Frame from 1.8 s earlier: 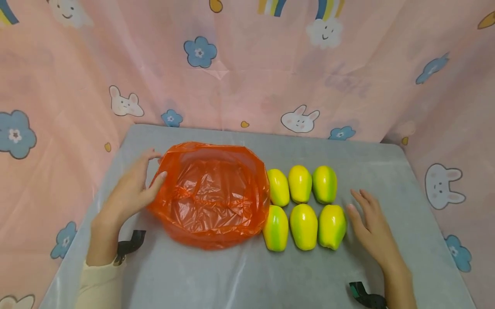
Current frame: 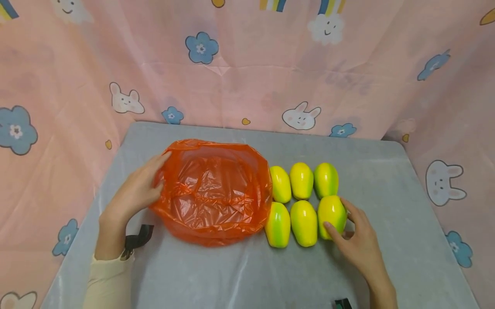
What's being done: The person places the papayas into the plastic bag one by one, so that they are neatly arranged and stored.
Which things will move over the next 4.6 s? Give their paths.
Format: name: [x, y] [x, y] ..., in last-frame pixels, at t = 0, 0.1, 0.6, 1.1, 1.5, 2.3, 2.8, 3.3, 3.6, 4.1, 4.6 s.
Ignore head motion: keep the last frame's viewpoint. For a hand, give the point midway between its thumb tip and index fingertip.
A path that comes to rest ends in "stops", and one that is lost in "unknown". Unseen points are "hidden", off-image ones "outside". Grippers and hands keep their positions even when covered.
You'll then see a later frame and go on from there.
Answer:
yellow-green papaya: [332, 217] [331, 215] [326, 201] [297, 189] [274, 177] [232, 173] [221, 176] [209, 175] [204, 174] [195, 171] [191, 169]
right hand: [338, 209] [337, 208] [332, 196] [304, 184] [281, 171] [235, 167] [223, 169] [211, 169] [208, 167] [200, 163] [197, 160]

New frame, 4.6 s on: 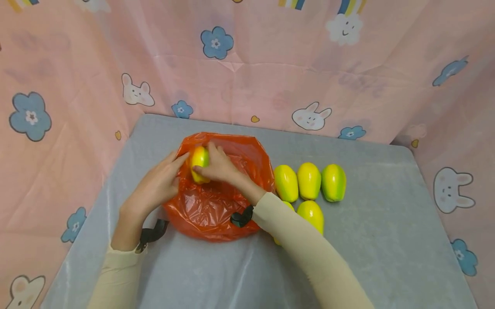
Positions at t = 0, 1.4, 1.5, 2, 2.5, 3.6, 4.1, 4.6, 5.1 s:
right hand: [207, 156] [207, 158] [208, 158] [216, 164] [233, 171] [271, 186] [289, 192] [299, 196] [319, 204]

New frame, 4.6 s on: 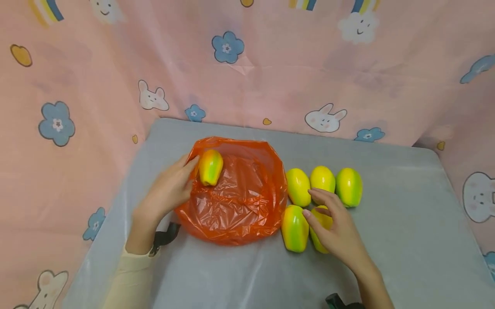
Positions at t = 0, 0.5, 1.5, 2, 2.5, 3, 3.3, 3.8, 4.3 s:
yellow-green papaya: [320, 229] [320, 229] [322, 231] [324, 233] [326, 232] [326, 227] [324, 224] [317, 214] [304, 204]
right hand: [311, 201] [332, 209] [330, 217] [332, 218] [335, 216] [336, 211] [336, 208] [330, 200] [318, 191]

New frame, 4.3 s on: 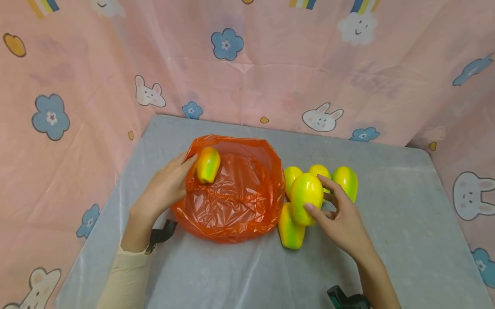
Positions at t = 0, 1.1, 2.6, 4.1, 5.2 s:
yellow-green papaya: [307, 199] [280, 180] [232, 169] [225, 164] [221, 164]
right hand: [316, 189] [288, 171] [239, 160] [233, 154] [230, 154]

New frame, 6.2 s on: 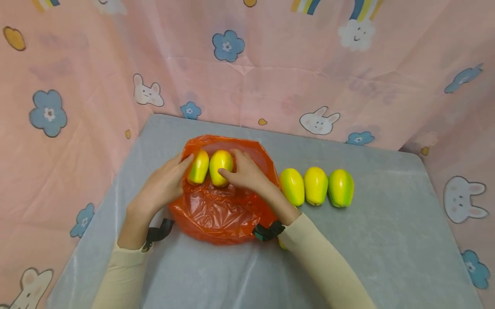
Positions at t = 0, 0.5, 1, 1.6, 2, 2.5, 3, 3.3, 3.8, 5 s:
yellow-green papaya: [282, 242] [282, 242] [282, 242] [282, 242] [294, 225] [293, 225] [292, 226] [291, 222] [297, 218] [281, 188]
right hand: [232, 159] [242, 165] [270, 179] [300, 200] [298, 210] [295, 215] [297, 213] [297, 212] [303, 208] [289, 181]

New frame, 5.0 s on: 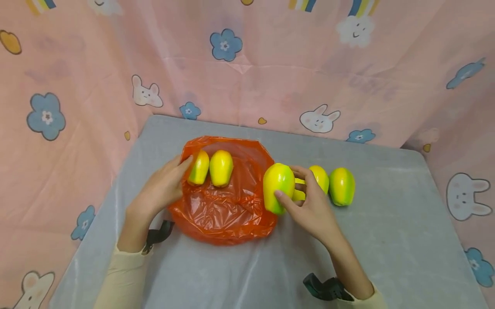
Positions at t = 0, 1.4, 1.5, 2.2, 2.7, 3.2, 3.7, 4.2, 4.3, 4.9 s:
yellow-green papaya: [278, 188] [239, 168] [239, 168] [241, 169] [243, 172] stops
right hand: [289, 180] [249, 158] [249, 157] [250, 160] [250, 163] [252, 163] [258, 166] [287, 165] [297, 165] [339, 162]

